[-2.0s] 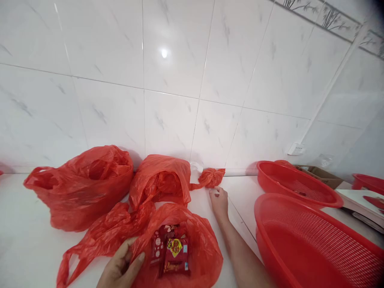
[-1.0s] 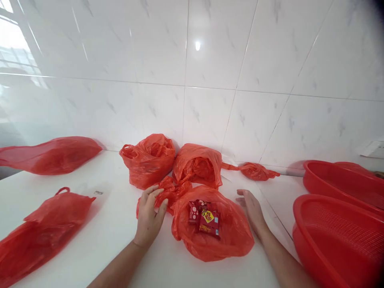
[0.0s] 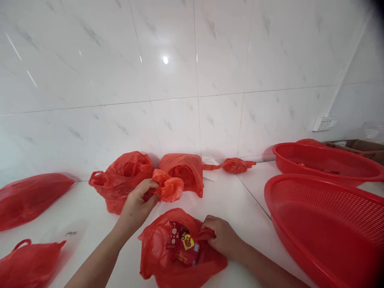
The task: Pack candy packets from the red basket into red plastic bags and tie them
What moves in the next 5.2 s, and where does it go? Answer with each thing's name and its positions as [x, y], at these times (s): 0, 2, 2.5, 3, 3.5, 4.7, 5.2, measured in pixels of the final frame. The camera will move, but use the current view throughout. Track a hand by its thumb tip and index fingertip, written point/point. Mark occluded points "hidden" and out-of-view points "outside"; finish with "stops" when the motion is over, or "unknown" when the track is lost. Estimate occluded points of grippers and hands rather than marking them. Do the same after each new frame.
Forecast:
red plastic bag with candy packets: [180, 250] hidden [181, 252] [185, 247] [190, 232] [185, 234] [178, 241]
thin red plastic bag: [168, 187] [216, 186] stops
flat bundle of red plastic bags: [29, 266] outside outside stops
left hand: [158, 194]/[160, 190] outside [38, 263]/[34, 250] [162, 259]/[172, 246] [180, 248]/[189, 220] unknown

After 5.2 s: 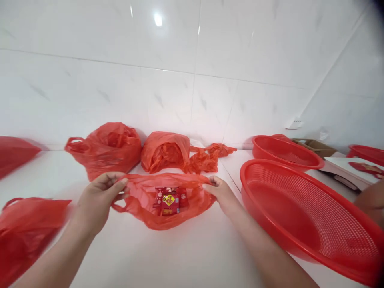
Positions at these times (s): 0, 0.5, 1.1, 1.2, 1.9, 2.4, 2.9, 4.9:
red plastic bag with candy packets: [165, 200] [164, 190] [162, 192] [160, 197] [164, 203] [165, 206] [166, 203] hidden
left hand: [130, 179]/[124, 178] [120, 155]/[116, 136] [147, 146]/[143, 147] [155, 153]/[154, 152] [155, 174]/[155, 178] [161, 178]/[159, 181] [146, 194]/[147, 200] unknown
right hand: [203, 185]/[207, 185] [215, 159]/[214, 149] [166, 154]/[164, 148] [153, 167]/[155, 165] [166, 177]/[159, 170] [169, 177]/[163, 172] [180, 169]/[175, 169] [212, 168]/[209, 168]

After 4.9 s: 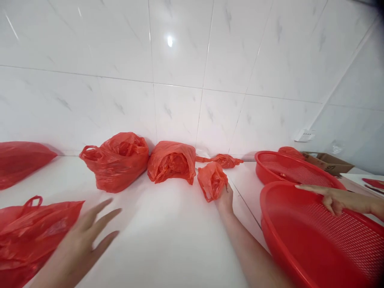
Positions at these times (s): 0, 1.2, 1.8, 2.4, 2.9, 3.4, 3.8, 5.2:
thin red plastic bag: [212, 181] [171, 201] [163, 200] [159, 205] [162, 212] [169, 211] [168, 213] [160, 206]
right hand: [218, 181]/[215, 180] [204, 191]/[205, 188] [177, 206]/[174, 203] [176, 208]/[174, 199] [176, 221]/[172, 204] [187, 200]/[185, 192] [189, 209]/[181, 206] unknown

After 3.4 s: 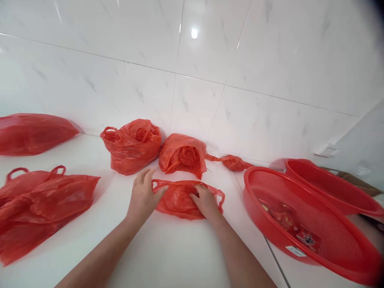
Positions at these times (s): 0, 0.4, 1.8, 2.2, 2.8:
red and gold candy packets: [283, 218] [283, 218] hidden hidden [254, 163]
left hand: [163, 185]/[158, 173] [162, 184]/[159, 185] [158, 187]/[159, 180] stops
right hand: [192, 194]/[191, 186] [195, 202]/[188, 198] unknown

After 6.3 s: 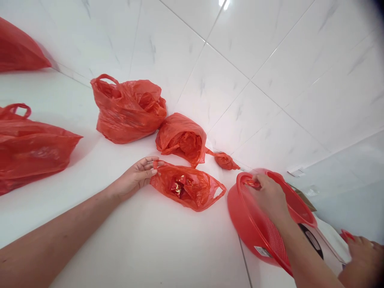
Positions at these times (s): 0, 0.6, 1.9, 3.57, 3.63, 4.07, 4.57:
thin red plastic bag: [187, 187] [181, 187] [201, 174] [204, 182] [203, 183] [196, 180] [183, 183]
red candy packets with black and white print: [252, 182] [169, 180] hidden hidden hidden hidden hidden
left hand: [158, 170]/[160, 159] [158, 170]/[159, 159] [180, 139]/[179, 114] [195, 167]/[191, 168] [198, 164]/[193, 166] [193, 163]/[191, 158] [177, 159]/[178, 159]
right hand: [246, 184]/[253, 186] [190, 176]/[193, 165] [250, 186]/[258, 176] [226, 178]/[218, 174] [224, 179]/[217, 173] [222, 167]/[220, 167] [202, 169]/[200, 172]

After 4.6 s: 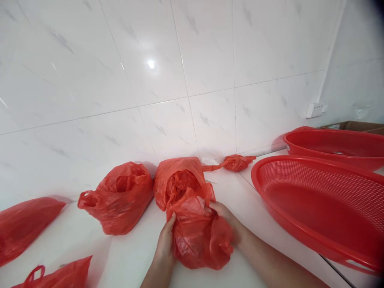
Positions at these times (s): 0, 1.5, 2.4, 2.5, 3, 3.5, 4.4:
thin red plastic bag: [200, 234] [207, 253] [208, 251] [208, 251] [209, 254] [211, 254] [213, 255]
left hand: [179, 212]/[183, 208] [192, 221]/[181, 205] [188, 219]/[187, 226] [187, 219]/[187, 226] [194, 224]/[193, 229] [188, 220]/[187, 226] [193, 229]/[188, 231]
right hand: [208, 203]/[209, 207] [194, 214]/[196, 213] [200, 223]/[199, 212] [199, 225]/[197, 209] [200, 218]/[203, 223] [200, 222]/[199, 218] [204, 218]/[206, 217]

